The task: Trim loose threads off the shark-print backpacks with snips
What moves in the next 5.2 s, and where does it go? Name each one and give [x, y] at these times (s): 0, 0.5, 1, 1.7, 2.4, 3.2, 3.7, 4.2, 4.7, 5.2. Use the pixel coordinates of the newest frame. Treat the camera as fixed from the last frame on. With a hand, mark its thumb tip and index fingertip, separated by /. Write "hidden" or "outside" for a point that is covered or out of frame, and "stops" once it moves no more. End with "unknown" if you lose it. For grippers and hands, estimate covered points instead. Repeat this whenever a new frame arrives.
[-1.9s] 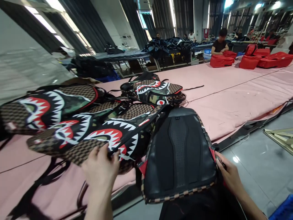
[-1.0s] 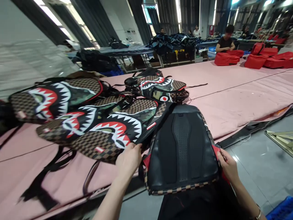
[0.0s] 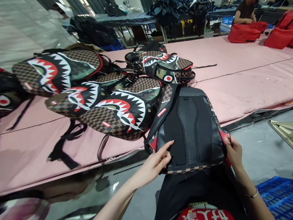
shark-print backpack with black padded back: [190, 130] [189, 127] [190, 131] [193, 130] [193, 128] [195, 133] [184, 131] [186, 117] [195, 112] [194, 126]
red-handled thread snips: [230, 141] [230, 137] [232, 140] [236, 160] [225, 151] [252, 155] [224, 112] [220, 99] [244, 97] [253, 110]
left hand: [170, 153]/[173, 139] [168, 131]/[170, 120] [171, 128]/[171, 122] [213, 151]/[219, 146] [213, 146]/[220, 144] [208, 159]/[224, 155] unknown
right hand: [226, 138]/[222, 136] [225, 135]/[222, 136] [226, 138]/[223, 134] [229, 156]/[227, 154] [230, 152]/[226, 150] [243, 149]/[236, 147] [219, 108]/[217, 112] [217, 98]/[215, 105] [239, 94]/[232, 98] [243, 107]/[236, 100]

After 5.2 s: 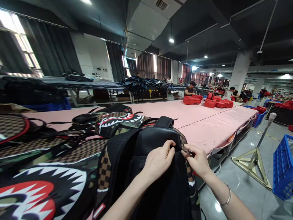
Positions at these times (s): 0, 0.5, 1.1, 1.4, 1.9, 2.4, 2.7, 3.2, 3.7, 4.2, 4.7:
shark-print backpack with black padded back: [151, 180] [144, 184] [144, 182] [143, 182] [142, 182] [142, 178] [142, 176] [141, 179] stops
red-handled thread snips: [190, 153] [197, 150] [187, 149] [185, 150] [190, 147] [188, 153] [188, 154] [197, 144] [190, 148] [192, 142] [186, 156]
left hand: [172, 148]/[175, 146] [175, 148]/[174, 148] [176, 146]/[173, 147] [176, 147]/[173, 147] [170, 146]/[173, 148] [170, 148]/[172, 150] [170, 148]/[172, 149] [168, 146]/[170, 147] [170, 148]/[172, 149] [177, 153]/[177, 154] [179, 151]/[181, 150]
right hand: [183, 152]/[180, 148] [190, 149]/[188, 153] [191, 153]/[190, 149] [190, 152]/[190, 152] [190, 151]/[191, 150] [188, 141]/[189, 150] [190, 144]/[194, 153] [190, 146]/[190, 143] [185, 146]/[185, 151] [184, 141]/[184, 149] [181, 153]/[180, 155]

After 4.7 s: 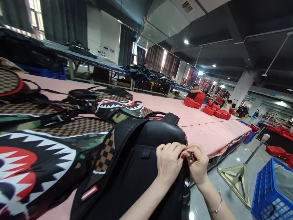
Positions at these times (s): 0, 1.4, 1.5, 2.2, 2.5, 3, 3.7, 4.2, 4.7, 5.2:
shark-print backpack with black padded back: [143, 171] [142, 168] [142, 168] [140, 168] [138, 170] [140, 170] [139, 170] [141, 169] [142, 165] [143, 165]
red-handled thread snips: [192, 156] [189, 151] [189, 151] [189, 146] [191, 144] [190, 146] [194, 147] [190, 143] [189, 138] [189, 139]
left hand: [184, 150]/[186, 149] [180, 149]/[182, 154] [180, 149]/[182, 154] [177, 144]/[177, 148] [178, 143]/[174, 148] [177, 143]/[176, 146] [177, 148]/[179, 149] [180, 145]/[180, 147] [180, 140]/[178, 143] [179, 140]/[178, 143]
right hand: [187, 152]/[186, 154] [195, 153]/[193, 153] [195, 153]/[193, 152] [182, 146]/[183, 145] [185, 144]/[183, 149] [183, 148]/[181, 147] [189, 150]/[190, 142] [184, 144]/[184, 146] [183, 140]/[184, 144] [183, 140]/[183, 145]

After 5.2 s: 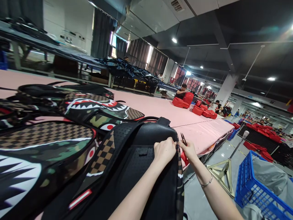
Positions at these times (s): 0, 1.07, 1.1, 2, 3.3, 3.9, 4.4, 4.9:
shark-print backpack with black padded back: [136, 171] [133, 173] [134, 173] [134, 171] [140, 171] [141, 168] stops
red-handled thread snips: [184, 140] [185, 150] [185, 150] [191, 154] [183, 157] stops
left hand: [174, 142]/[173, 145] [173, 143]/[172, 146] [173, 143]/[172, 146] [176, 147]/[172, 146] [176, 149]/[172, 149] stops
right hand: [179, 142]/[179, 146] [184, 152]/[184, 147] [185, 153]/[184, 149] [187, 156]/[186, 159] [184, 158]/[182, 151] stops

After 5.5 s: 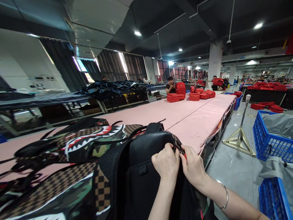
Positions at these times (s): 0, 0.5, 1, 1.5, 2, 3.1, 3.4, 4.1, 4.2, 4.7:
shark-print backpack with black padded back: [146, 180] [147, 182] [144, 184] [142, 185] [143, 185] [158, 183] [162, 186] [163, 177] [163, 175] [163, 171]
red-handled thread snips: [182, 152] [184, 153] [179, 140] [179, 142] [181, 150] [188, 155] [192, 159] [189, 147] [186, 143] [185, 142]
left hand: [175, 148]/[172, 148] [175, 148]/[171, 148] [177, 150]/[168, 147] [164, 151]/[167, 149] [165, 151]/[166, 146] [172, 156]/[168, 146] [180, 175]/[176, 166] [179, 176]/[176, 167] stops
right hand: [184, 154]/[180, 148] [184, 155]/[181, 148] [173, 144]/[174, 141] [174, 144]/[173, 148] [174, 152]/[171, 150] [184, 156]/[183, 155] [189, 160]/[192, 165] [187, 148]/[190, 152] [184, 144]/[187, 147] [183, 144]/[185, 146]

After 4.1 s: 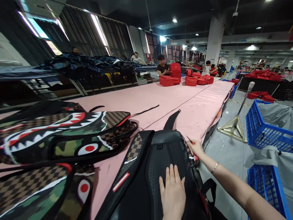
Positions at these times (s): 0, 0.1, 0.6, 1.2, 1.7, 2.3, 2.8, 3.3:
shark-print backpack with black padded back: [160, 180] [159, 179] [159, 173] stops
red-handled thread snips: [190, 141] [186, 136] [185, 134] [185, 136] [187, 136] [185, 136] [188, 137] [183, 137]
right hand: [188, 142]/[191, 146] [183, 138]/[187, 141] [182, 137]/[184, 139] [182, 139]/[185, 142] [183, 138]/[184, 142] [182, 139]/[185, 142] [185, 138]/[184, 138] [185, 138]/[184, 138]

